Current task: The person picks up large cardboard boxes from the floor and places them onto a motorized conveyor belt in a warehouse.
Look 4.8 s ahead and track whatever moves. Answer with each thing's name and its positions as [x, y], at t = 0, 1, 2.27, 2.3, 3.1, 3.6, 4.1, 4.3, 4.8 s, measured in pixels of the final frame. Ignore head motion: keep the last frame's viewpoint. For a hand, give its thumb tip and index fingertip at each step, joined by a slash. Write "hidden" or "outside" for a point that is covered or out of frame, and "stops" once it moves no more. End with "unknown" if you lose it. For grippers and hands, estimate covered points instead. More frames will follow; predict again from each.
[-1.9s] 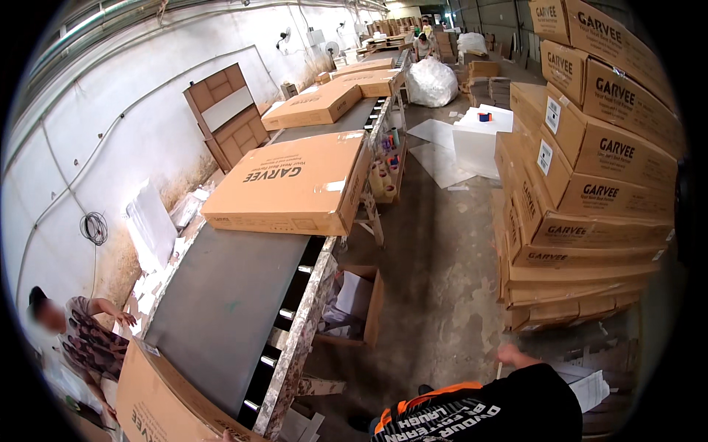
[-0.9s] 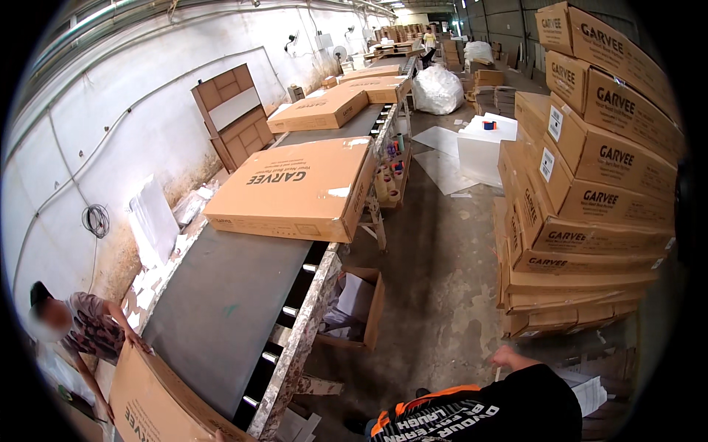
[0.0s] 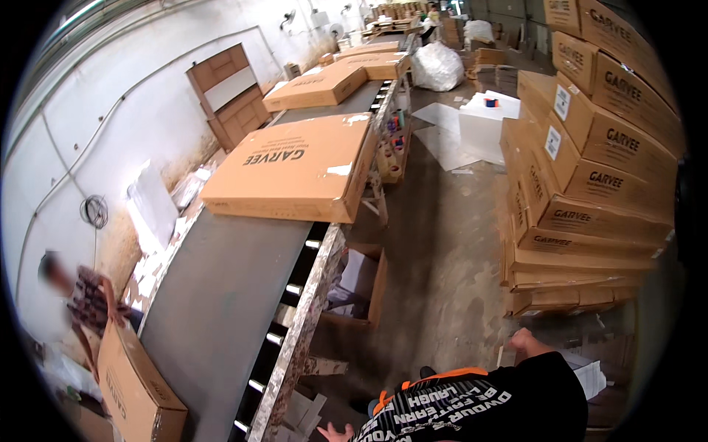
large flat GARVEE cardboard box: [291, 167] [291, 167] [288, 163] [286, 162] [283, 188] [280, 184] [281, 195] [277, 195] [275, 187]
left hand: [346, 424]/[324, 420] [322, 284]/[308, 273] [307, 177]/[290, 194] [308, 176]/[290, 193] [287, 224]/[269, 239] [286, 231]/[267, 244] [287, 235]/[269, 248] [287, 234]/[268, 249] [277, 235]/[259, 254]
right hand: [507, 344]/[512, 345] [495, 330]/[496, 332] [347, 127]/[349, 119] [343, 128]/[345, 121] [333, 149]/[336, 140] [340, 146]/[341, 142] outside [343, 45]/[343, 36] [325, 155]/[325, 145]

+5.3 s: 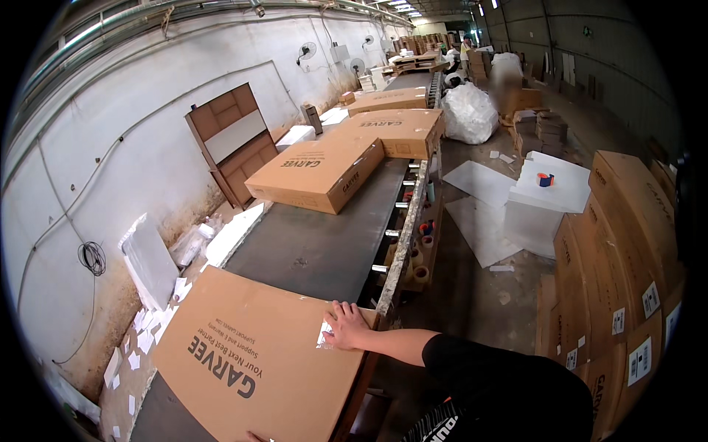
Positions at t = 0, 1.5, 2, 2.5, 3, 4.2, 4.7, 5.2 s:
large flat GARVEE cardboard box: [261, 356] [259, 361] [262, 358] [262, 353] [256, 372] [245, 397] [252, 386] [245, 384]
left hand: [250, 434]/outside outside outside outside outside outside outside outside
right hand: [326, 332]/[329, 311] [335, 349]/[326, 312] [346, 351]/[331, 322] [346, 355]/[334, 326] [340, 359]/[330, 327] [331, 360]/[316, 337] [322, 372]/[312, 343] [317, 383]/[309, 349]

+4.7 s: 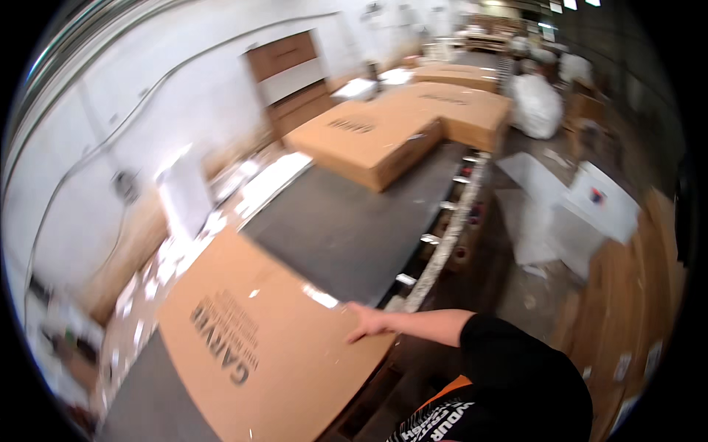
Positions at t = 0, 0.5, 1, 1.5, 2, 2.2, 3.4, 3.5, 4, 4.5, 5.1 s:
large flat GARVEE cardboard box: [269, 340] [262, 337] [260, 336] [256, 335] [267, 330] [251, 341] [232, 376] [231, 376] [231, 376] [225, 384] [235, 351]
right hand: [348, 341]/[344, 307] [340, 352]/[340, 312] [337, 354]/[337, 317] unknown

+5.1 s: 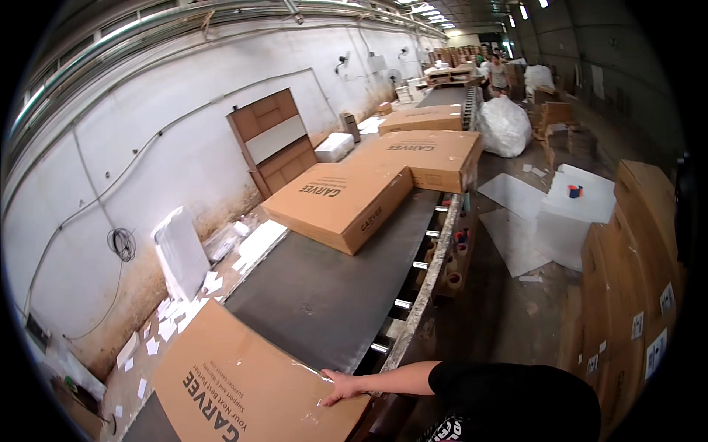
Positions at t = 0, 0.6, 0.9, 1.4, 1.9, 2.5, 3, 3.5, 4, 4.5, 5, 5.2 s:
large flat GARVEE cardboard box: [249, 387] [246, 387] [245, 385] [245, 400] [241, 411] [238, 408] [234, 405] [234, 401] [218, 429] outside stops
right hand: [324, 404]/[322, 372] [318, 411]/[316, 378] [316, 413]/[313, 381] [313, 419]/[313, 382] [310, 423]/[312, 385] [308, 426]/[308, 390] [300, 430]/[305, 397] [300, 431]/[307, 403] [305, 432]/[307, 404] stops

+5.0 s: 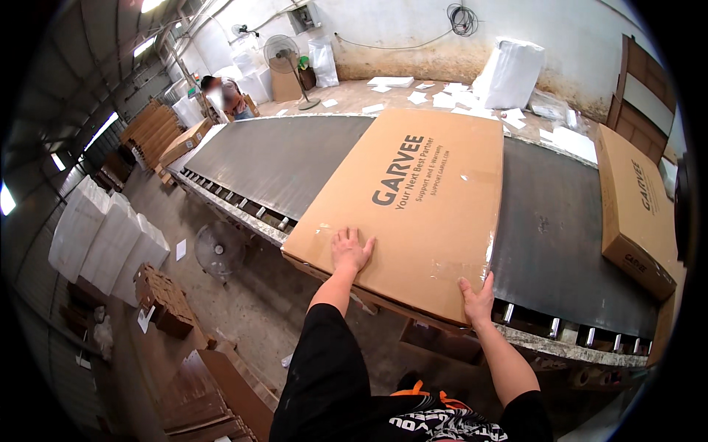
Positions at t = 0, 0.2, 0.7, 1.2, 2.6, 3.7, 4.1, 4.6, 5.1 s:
large flat GARVEE cardboard box: [410, 207] [410, 206] [411, 203] [461, 205] hidden [607, 277] stops
left hand: [372, 239]/[353, 228] [371, 239]/[353, 228] [368, 238]/[351, 227] [356, 236]/[340, 225] [584, 320]/[586, 295] [656, 325]/[652, 309] [645, 325]/[637, 318] [655, 325]/[644, 324] [659, 327]/[648, 326]
right hand: [462, 282]/[490, 272] [461, 281]/[488, 272] [457, 281]/[486, 272] [442, 276]/[475, 270] outside unknown

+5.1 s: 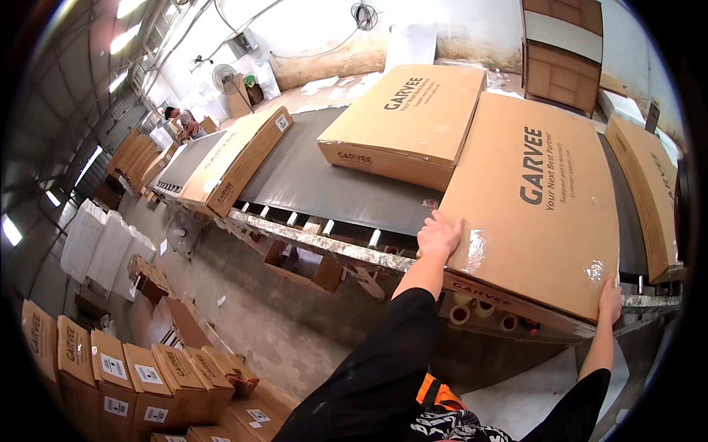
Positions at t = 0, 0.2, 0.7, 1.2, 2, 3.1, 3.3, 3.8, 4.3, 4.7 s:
left hand: [462, 220]/[434, 219] [461, 220]/[434, 219] [460, 219]/[432, 218] [457, 221]/[428, 216] [450, 219]/[420, 218] [435, 208]/[408, 207] [434, 208]/[406, 207] [429, 206]/[402, 206] [425, 205]/[398, 204] [420, 204]/[394, 204]
right hand: [611, 275]/[617, 289] [612, 276]/[617, 290] [611, 276]/[614, 292] [609, 276]/[613, 293] [602, 271]/[605, 287] [586, 268]/[592, 282] [584, 267]/[589, 281] [581, 267]/[586, 281] [577, 267]/[583, 281] [574, 268]/[582, 280]

